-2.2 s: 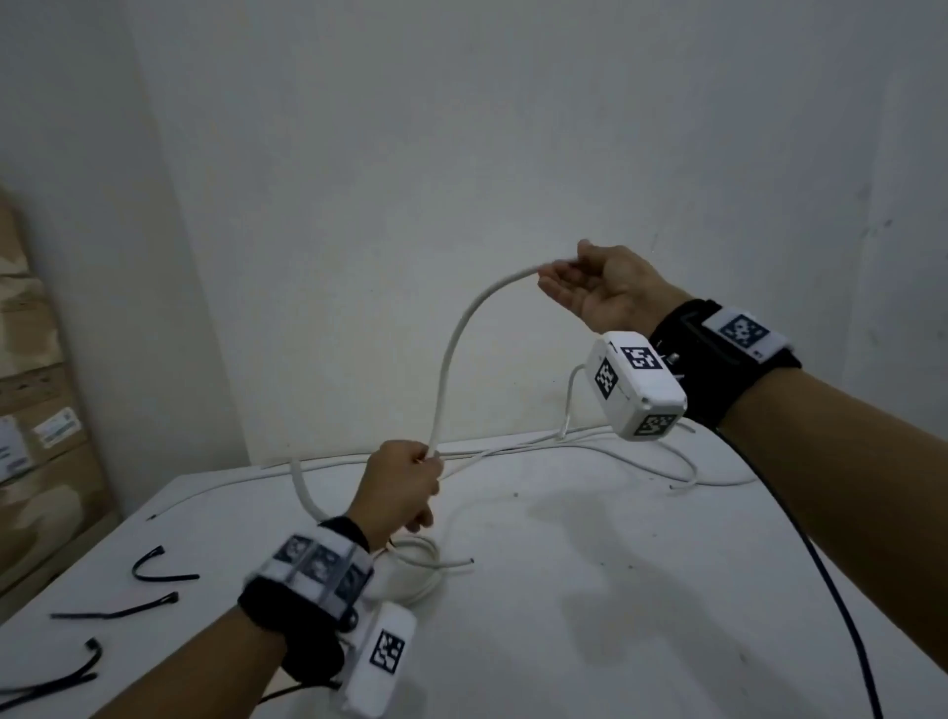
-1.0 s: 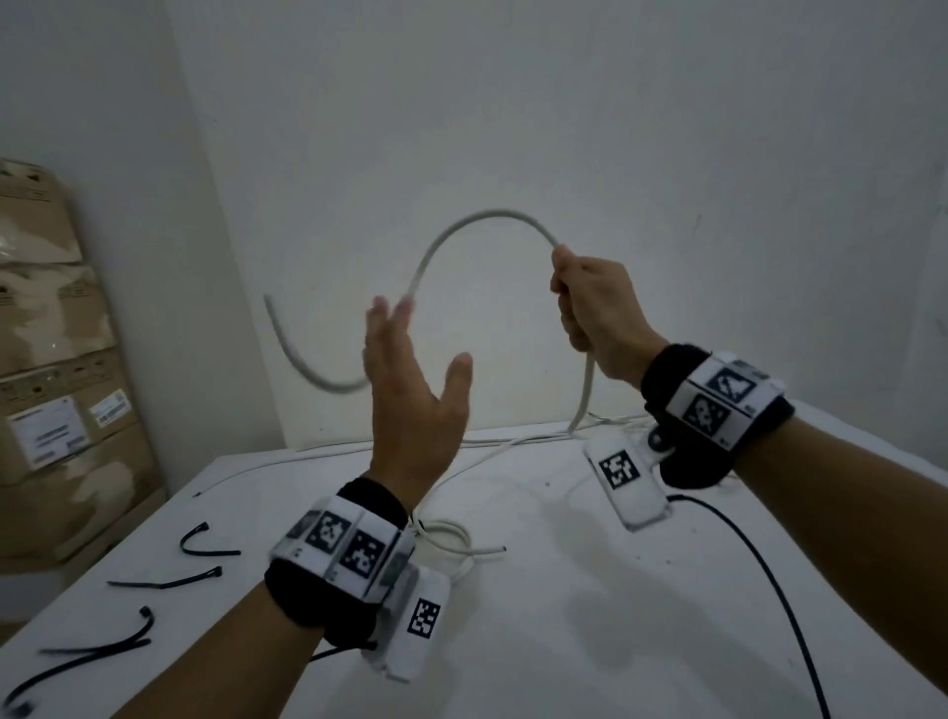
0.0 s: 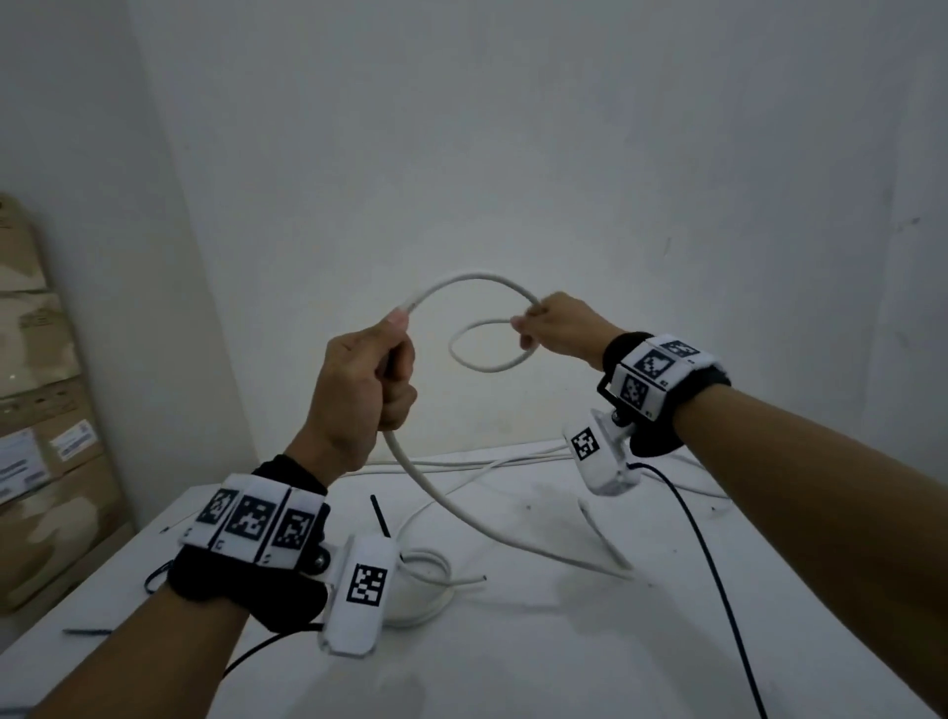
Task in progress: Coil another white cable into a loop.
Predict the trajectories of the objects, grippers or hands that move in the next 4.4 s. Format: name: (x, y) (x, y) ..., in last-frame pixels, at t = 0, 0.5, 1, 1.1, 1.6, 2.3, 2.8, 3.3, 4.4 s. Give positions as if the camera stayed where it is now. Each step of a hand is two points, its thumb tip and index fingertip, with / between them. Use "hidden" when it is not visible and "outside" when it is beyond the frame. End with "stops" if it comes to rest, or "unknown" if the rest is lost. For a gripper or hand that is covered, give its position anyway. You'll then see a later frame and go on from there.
white cable: (444, 341) (447, 378) (433, 436) (438, 446) (458, 476) (466, 435) (473, 420) (479, 409) (393, 390)
left hand: (397, 306)/(394, 371) (365, 359)/(378, 392) (356, 385)/(369, 410) (357, 387)/(372, 415) (392, 395)/(395, 449) (390, 360)/(411, 394) (356, 394)/(379, 421) (467, 361)/(461, 391) (339, 333)/(350, 364)
right hand: (513, 318)/(521, 344) (510, 371)/(501, 398) (447, 466)/(443, 496) (453, 475)/(455, 499) (446, 408)/(451, 398) (471, 357)/(478, 388) (509, 372)/(527, 401) (470, 340)/(487, 367) (448, 469)/(413, 492)

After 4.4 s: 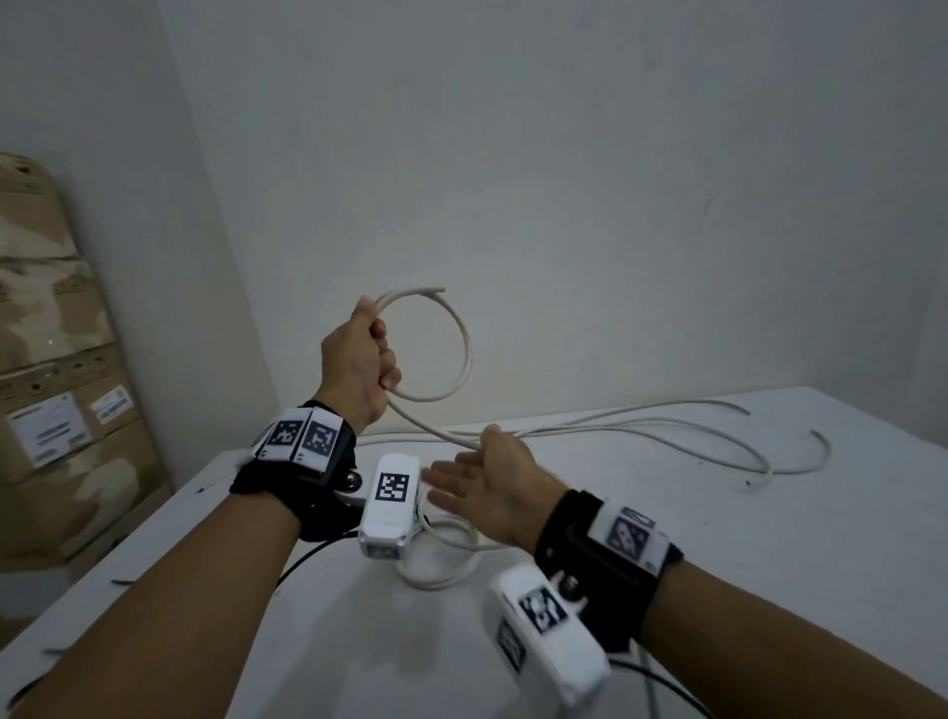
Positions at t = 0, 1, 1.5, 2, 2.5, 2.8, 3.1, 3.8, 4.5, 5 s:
white cable: (422, 356) (456, 445) (469, 507) (476, 526) (472, 495) (464, 520) (467, 510) (466, 473) (452, 453) (456, 464)
left hand: (367, 297)/(379, 328) (400, 394)/(396, 429) (444, 433)/(430, 469) (470, 434)/(455, 475) (439, 401)/(430, 444) (478, 430)/(454, 465) (477, 410)/(461, 451) (409, 413)/(417, 465) (399, 398)/(400, 433) (391, 417)/(415, 462)
right hand: (478, 436)/(442, 459) (500, 343)/(487, 386) (502, 362)/(483, 383) (459, 420)/(470, 459) (476, 382)/(482, 419) (461, 400)/(469, 450) (457, 379)/(472, 426) (489, 371)/(484, 418) (496, 367)/(484, 411) (507, 389)/(481, 426)

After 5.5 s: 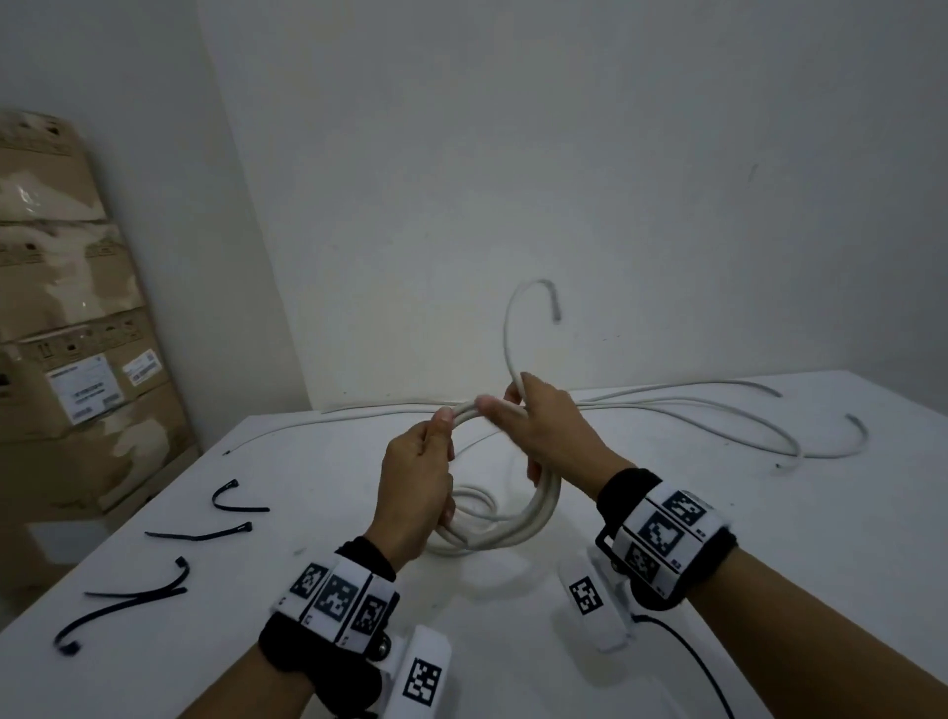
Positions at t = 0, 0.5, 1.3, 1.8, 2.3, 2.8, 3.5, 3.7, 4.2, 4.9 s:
white cable: (492, 477) (480, 476) (489, 448) (491, 482) (486, 479) (485, 466) (477, 477) (484, 481) (500, 487) (484, 479)
left hand: (440, 403)/(447, 453) (460, 390)/(459, 429) (429, 386)/(438, 438) (448, 409)/(443, 459) (461, 396)/(441, 447) (454, 382)/(438, 432) (479, 386)/(463, 426) (487, 412)/(449, 359) (511, 415)/(481, 427) (455, 422)/(456, 457)
right hand: (477, 391)/(507, 410) (500, 428)/(505, 440) (505, 408)/(515, 417) (564, 350)/(546, 399) (530, 376)/(508, 386) (529, 376)/(508, 414) (491, 412)/(511, 448) (485, 428)/(504, 459) (507, 438)/(512, 445) (502, 436)/(520, 442)

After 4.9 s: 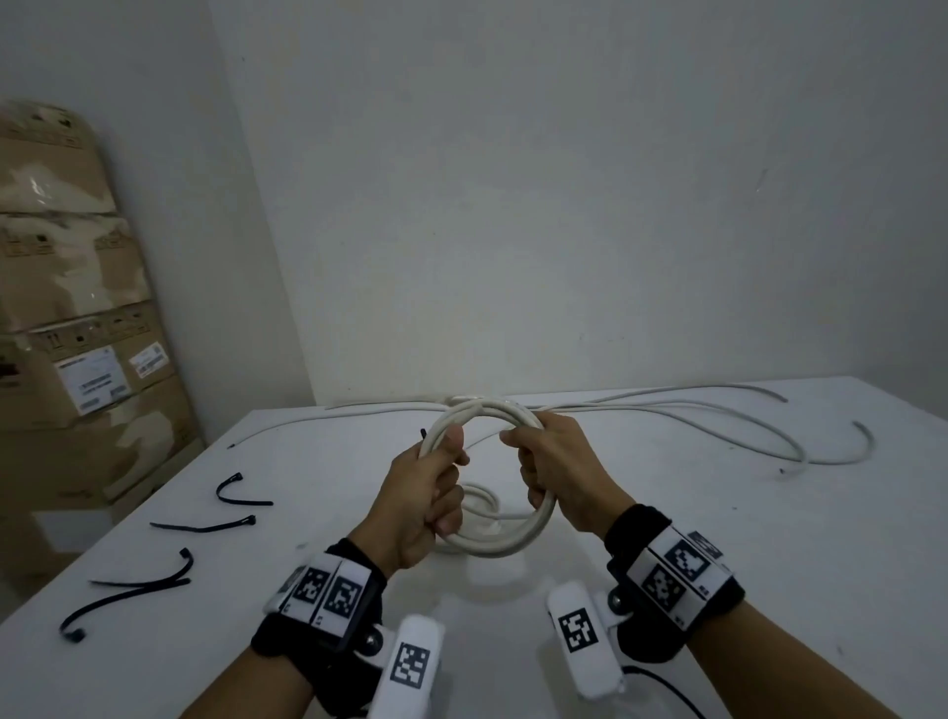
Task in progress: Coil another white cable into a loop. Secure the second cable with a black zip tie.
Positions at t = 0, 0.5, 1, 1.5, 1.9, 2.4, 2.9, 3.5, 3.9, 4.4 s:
white cable: (487, 477) (476, 489) (393, 546) (283, 536) (104, 530) (84, 553) (207, 499) (489, 428) (535, 448) (522, 471)
black zip tie: (153, 583) (153, 583) (153, 583) (153, 583) (153, 583) (129, 584) (289, 515) (542, 405) (546, 387) (508, 401)
left hand: (459, 420)/(459, 455) (460, 433)/(443, 427) (400, 488)/(380, 507) (275, 491)/(241, 497) (103, 486)/(77, 491) (81, 514)/(49, 521) (197, 457)/(162, 463) (474, 387)/(476, 396) (507, 372)/(517, 409) (499, 406)/(504, 417)
right hand: (506, 435)/(523, 442) (496, 448)/(503, 457) (407, 488)/(415, 495) (294, 484)/(309, 483) (252, 495)/(251, 507) (188, 560)/(195, 570) (295, 484)/(306, 484) (566, 427)/(554, 441) (542, 438)/(532, 436) (527, 442)/(530, 451)

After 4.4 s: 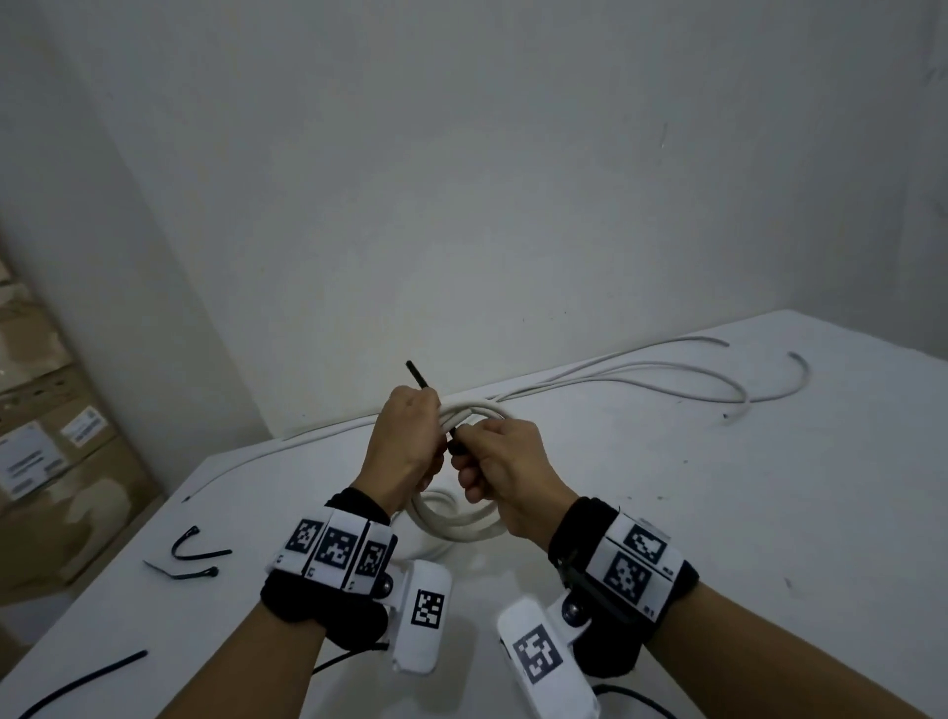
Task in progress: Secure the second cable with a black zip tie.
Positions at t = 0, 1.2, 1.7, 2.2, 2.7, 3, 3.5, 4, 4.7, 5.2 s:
white cable: (459, 471) (464, 463) (470, 464) (467, 465) (471, 470) (476, 478) (492, 492) (526, 507) (529, 523) (506, 505)
black zip tie: (432, 403) (441, 407) (454, 389) (458, 402) (474, 418) (479, 425) (483, 423) (504, 417) (506, 419) (484, 421)
left hand: (429, 409)/(435, 420) (430, 374)/(431, 397) (447, 379)/(454, 401) (447, 392)/(461, 403) (462, 401)/(462, 420) (465, 395)/(466, 420) (463, 403)/(475, 429) (483, 417)/(502, 437) (489, 425)/(503, 437) (466, 421)/(478, 438)
right hand: (458, 441)/(459, 450) (467, 429)/(446, 435) (462, 389)/(454, 404) (463, 383)/(460, 402) (466, 399)/(486, 416) (465, 389)/(461, 391) (473, 382)/(478, 393) (492, 352)/(492, 366) (488, 356)/(496, 376) (467, 400)/(462, 403)

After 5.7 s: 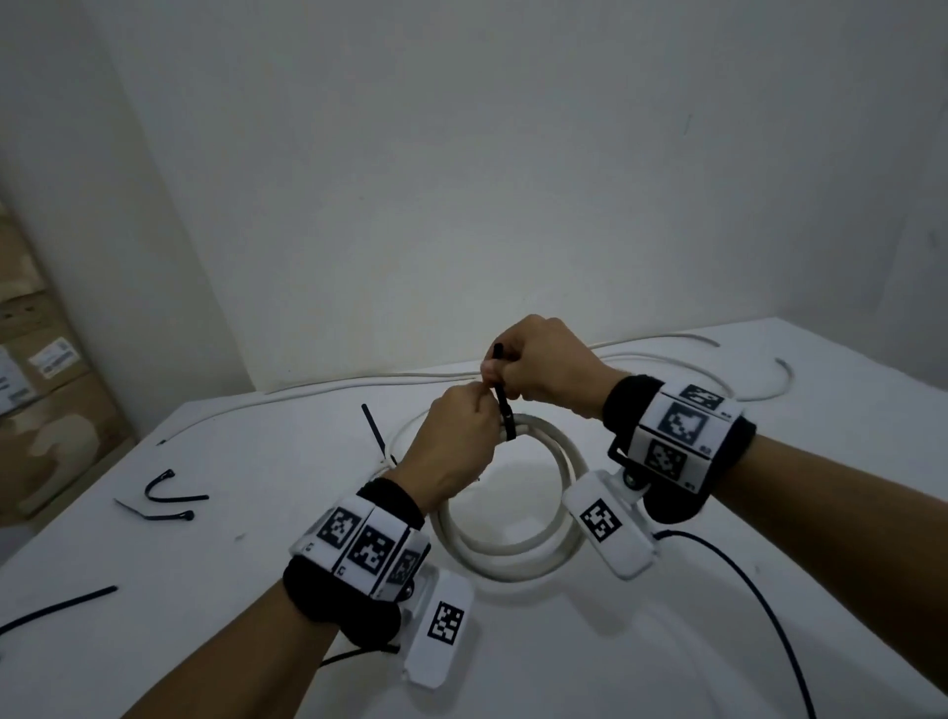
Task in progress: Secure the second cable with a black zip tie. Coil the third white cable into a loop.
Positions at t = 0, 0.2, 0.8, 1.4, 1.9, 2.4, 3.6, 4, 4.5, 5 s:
white cable: (511, 498) (512, 491) (490, 413) (484, 403) (474, 393) (446, 424) (415, 448) (405, 454) (544, 447) (560, 455)
black zip tie: (504, 399) (482, 384) (473, 323) (482, 318) (461, 308) (436, 346) (373, 398) (365, 413) (496, 410) (514, 414)
left hand: (480, 394)/(496, 419) (464, 408)/(474, 428) (456, 356)/(443, 399) (445, 410)/(459, 437) (440, 410)/(456, 421) (402, 409)/(397, 429) (362, 434)/(357, 429) (367, 444)/(351, 439) (512, 444)/(490, 432) (534, 435)/(509, 426)
right hand: (485, 360)/(488, 378) (466, 353)/(478, 372) (531, 341)/(515, 368) (529, 341)/(518, 366) (523, 314)/(505, 353) (487, 383)/(490, 387) (463, 437)/(453, 423) (451, 442)/(438, 429) (592, 436)/(571, 424) (578, 427)/(603, 424)

